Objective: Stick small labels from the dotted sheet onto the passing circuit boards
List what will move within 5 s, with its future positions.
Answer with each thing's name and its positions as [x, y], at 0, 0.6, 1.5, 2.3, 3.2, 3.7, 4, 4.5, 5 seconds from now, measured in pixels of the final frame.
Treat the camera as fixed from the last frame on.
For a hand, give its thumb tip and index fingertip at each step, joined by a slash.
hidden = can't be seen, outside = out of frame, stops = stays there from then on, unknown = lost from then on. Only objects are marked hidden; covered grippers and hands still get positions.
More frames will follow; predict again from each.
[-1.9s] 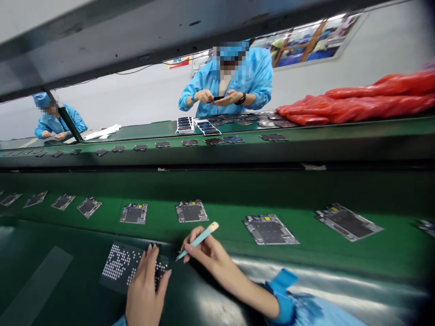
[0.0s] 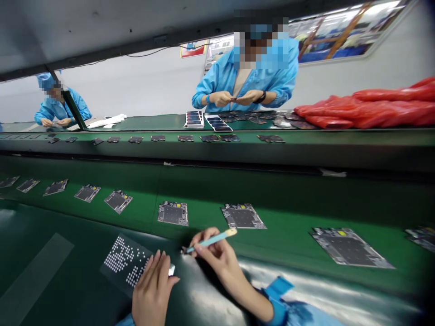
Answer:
light blue tweezers: [211, 241] [195, 197] [237, 205] [195, 261] [199, 231] [200, 194] [204, 195] [234, 193] [194, 243]
left hand: [173, 275]/[172, 262] [190, 238]/[182, 218] [168, 242]/[163, 219] [167, 277]/[165, 254] [160, 270]/[158, 246] [192, 232]/[183, 212] [191, 224]/[187, 216] [194, 216]/[192, 206] [164, 261]/[163, 249]
right hand: [195, 249]/[204, 250] [182, 196]/[190, 196] [221, 203]/[227, 206] [184, 265]/[187, 269] [190, 232]/[196, 233] [188, 189]/[195, 192] [193, 192]/[199, 195] [220, 187]/[224, 192] [179, 248]/[184, 249]

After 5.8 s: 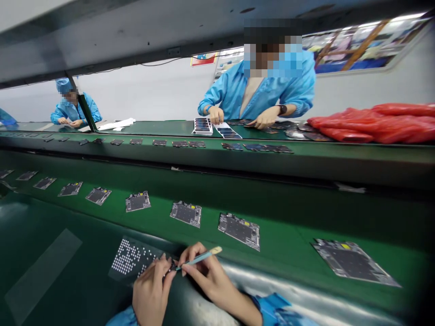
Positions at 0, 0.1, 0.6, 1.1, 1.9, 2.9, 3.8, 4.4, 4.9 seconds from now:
light blue tweezers: [198, 259] [198, 258] [216, 199] [220, 202] [230, 250] [196, 267] [220, 203] [231, 207] [271, 217]
left hand: [174, 273]/[173, 262] [173, 272]/[173, 262] [194, 250]/[188, 230] [209, 235]/[206, 222] [157, 265]/[154, 244] [171, 278]/[170, 259] [210, 244]/[200, 224] [223, 239]/[214, 216] [162, 247]/[162, 243]
right hand: [185, 261]/[191, 266] [186, 260]/[192, 263] [202, 197]/[210, 199] [207, 200]/[216, 202] [215, 252]/[220, 249] [185, 270]/[189, 273] [206, 201]/[214, 202] [217, 205]/[227, 206] [251, 215]/[256, 217]

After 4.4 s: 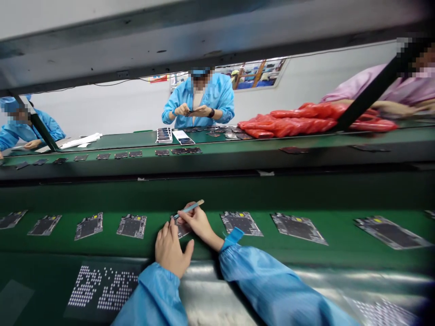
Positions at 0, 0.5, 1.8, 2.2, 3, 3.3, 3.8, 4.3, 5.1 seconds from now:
light blue tweezers: [188, 209] [205, 214] [166, 241] [180, 209] [210, 205] [209, 222] [153, 270] [153, 276] [187, 212]
left hand: [187, 240]/[177, 221] [127, 268]/[127, 263] [136, 294]/[133, 271] [181, 249]/[171, 229] [197, 239]/[187, 224] [129, 273]/[129, 259] [135, 295]/[134, 277] [135, 303]/[135, 281] [187, 246]/[180, 230]
right hand: [177, 210]/[186, 209] [190, 217]/[198, 216] [157, 243]/[166, 241] [170, 207]/[179, 208] [197, 200]/[205, 203] [193, 226]/[202, 224] [142, 279]/[145, 278] [142, 285]/[147, 288] [178, 212]/[186, 211]

